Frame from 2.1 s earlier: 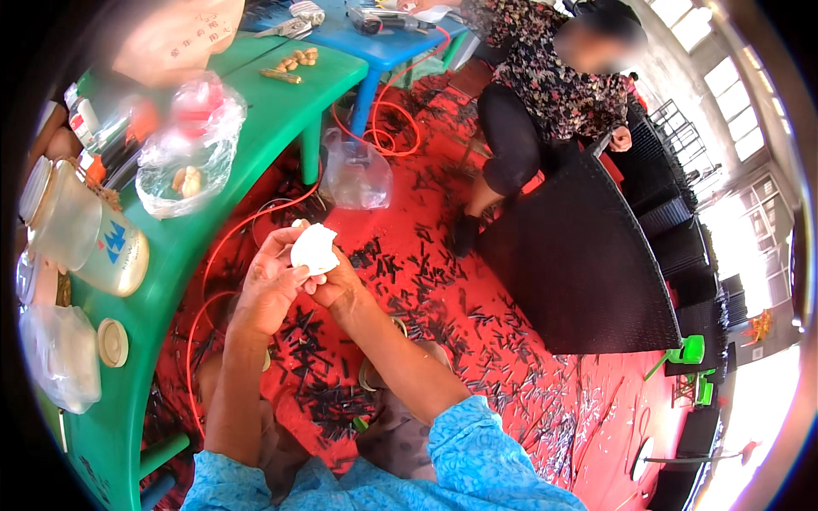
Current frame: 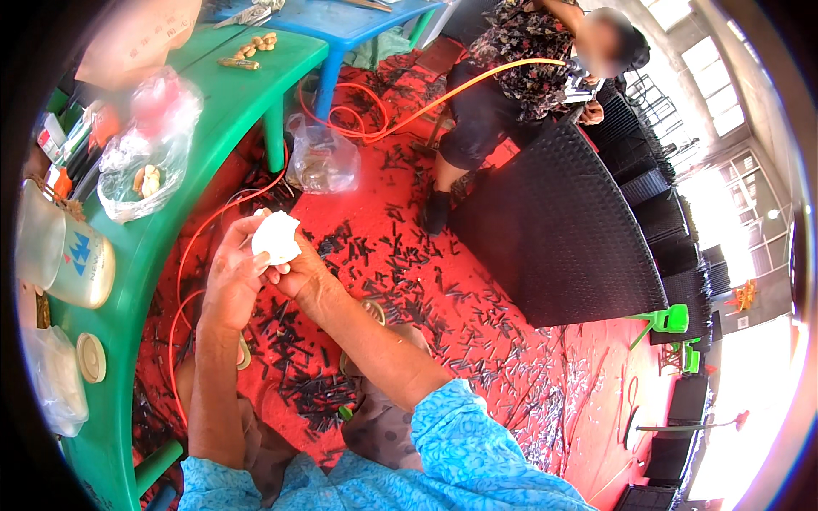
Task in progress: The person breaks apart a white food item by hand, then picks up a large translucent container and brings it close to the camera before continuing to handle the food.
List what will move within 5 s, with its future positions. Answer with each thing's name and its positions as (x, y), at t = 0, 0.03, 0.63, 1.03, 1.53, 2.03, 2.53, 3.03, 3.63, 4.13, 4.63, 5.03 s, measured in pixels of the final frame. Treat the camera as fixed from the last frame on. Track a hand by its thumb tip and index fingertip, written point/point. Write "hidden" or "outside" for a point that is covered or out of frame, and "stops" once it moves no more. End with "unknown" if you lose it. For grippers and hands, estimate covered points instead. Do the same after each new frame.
white steamed bun piece: (276, 238) (276, 238) (275, 240) (276, 240) (277, 242) (278, 243) (254, 227) (300, 228) (305, 225) (400, 324) (400, 403) hidden
large translucent plastic jar: (64, 249) (64, 249) (64, 249) (64, 249) (64, 249) (64, 249) (64, 249) (64, 249) (64, 249) (60, 234) (151, 377) outside
left hand: (264, 257)/(266, 221) (264, 257)/(266, 220) (262, 259)/(267, 219) (263, 260)/(269, 218) (264, 261)/(271, 219) (263, 260)/(271, 218) (251, 249)/(247, 205) (288, 267)/(260, 215) unknown
right hand: (276, 216)/(266, 228) (275, 216)/(265, 228) (274, 215)/(266, 228) (276, 218)/(267, 227) (278, 219)/(270, 228) (280, 218)/(270, 228) (278, 210)/(267, 217) (298, 210)/(280, 213) (312, 205)/(302, 202) (410, 287)/(399, 292) (414, 377)/(397, 372) (412, 365)/(400, 367)

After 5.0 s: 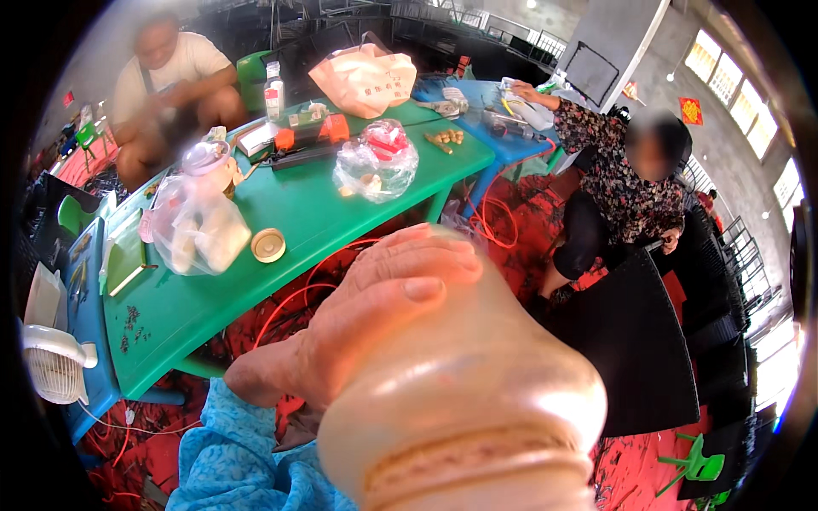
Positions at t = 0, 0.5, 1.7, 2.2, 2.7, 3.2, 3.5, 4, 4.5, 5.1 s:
large translucent plastic jar: (463, 383) (456, 392) (497, 370) (512, 371) (516, 376) (510, 376) hidden hidden hidden hidden
left hand: (463, 348)/(444, 278) (463, 378)/(416, 356) unknown

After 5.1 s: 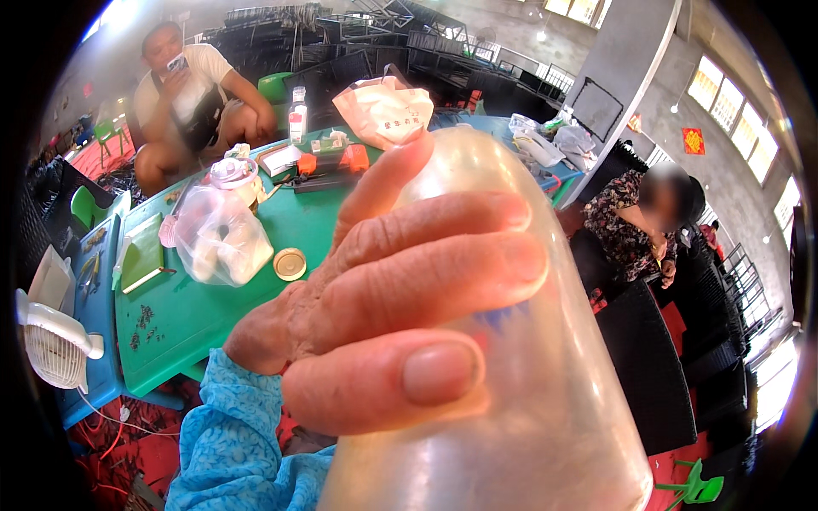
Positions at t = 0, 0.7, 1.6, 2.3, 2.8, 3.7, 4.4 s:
white steamed bun piece: hidden hidden (468, 414) (473, 417) (490, 428) stops
large translucent plastic jar: hidden (416, 324) (341, 179) (341, 197) stops
right hand: (483, 394)/(474, 390) (482, 394)/(473, 391) (484, 396)/(477, 394) (491, 401)/(484, 398) (508, 415)/(501, 410) (512, 419)/(506, 416) (506, 416)/(501, 413)

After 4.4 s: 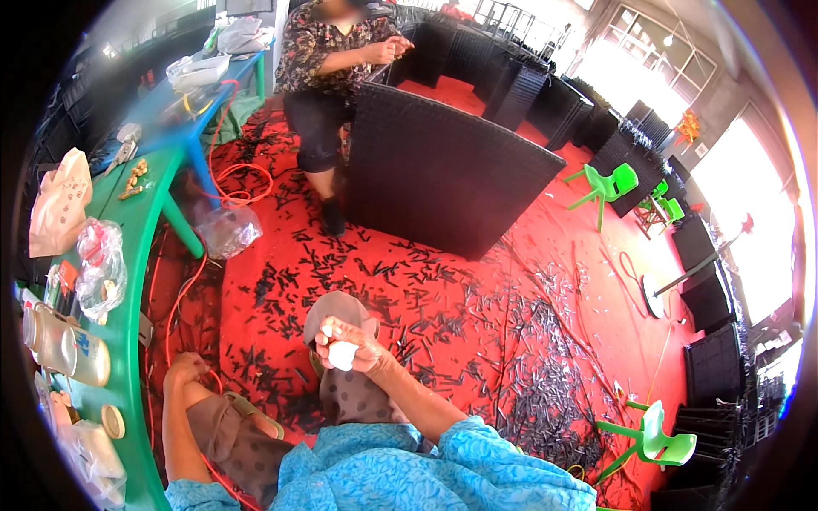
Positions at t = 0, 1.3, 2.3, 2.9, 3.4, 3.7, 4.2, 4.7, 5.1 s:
white steamed bun piece: (343, 355) (343, 359) (342, 360) (340, 360) (339, 361) (346, 362) (369, 358) (369, 359) (354, 355)
left hand: (206, 370)/(201, 370) (207, 367)/(199, 373) (205, 368)/(199, 370) (203, 369)/(197, 371) (199, 368)/(192, 370) (202, 361)/(197, 365) (206, 348)/(203, 354) stops
right hand: (338, 330)/(331, 332) (340, 335)/(330, 330) (338, 333)/(329, 332) (339, 334)/(330, 335) (331, 336)/(319, 334) (343, 336)/(332, 336) (365, 334)/(355, 331) (366, 335)/(356, 333) (361, 324)/(347, 329)

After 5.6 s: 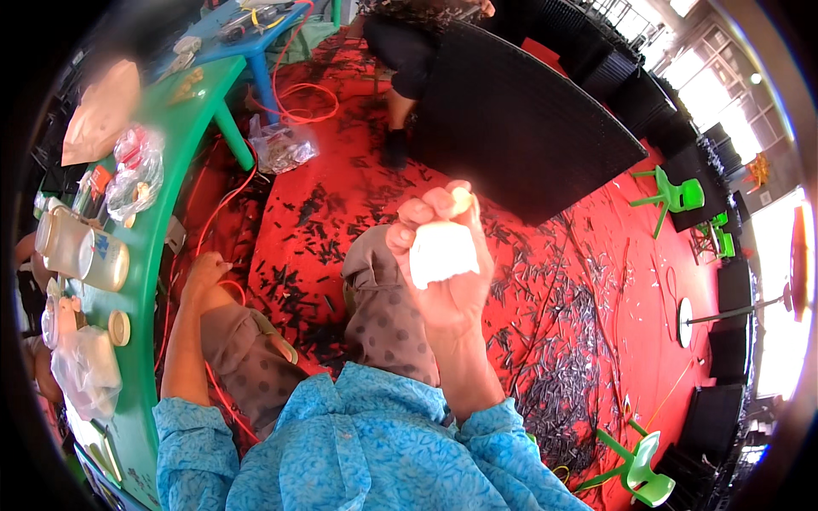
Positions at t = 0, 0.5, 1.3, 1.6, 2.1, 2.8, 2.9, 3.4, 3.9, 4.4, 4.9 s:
white steamed bun piece: (442, 253) hidden hidden hidden hidden hidden hidden (381, 387) (402, 285) (398, 307) (399, 308)
left hand: (229, 267)/(220, 268) (228, 268)/(219, 268) (226, 269)/(217, 269) (226, 269)/(218, 268) (224, 268)/(216, 266) (220, 272)/(212, 270) (220, 271)/(212, 269) (215, 276)/(208, 275) (220, 272)/(212, 272) stops
right hand: (484, 205)/(467, 195) outside (446, 508)/(384, 486) outside outside (485, 499)/(440, 487) (472, 497)/(420, 481) (368, 283)/(338, 294) (404, 254)/(397, 251) (400, 274)/(392, 271) unknown

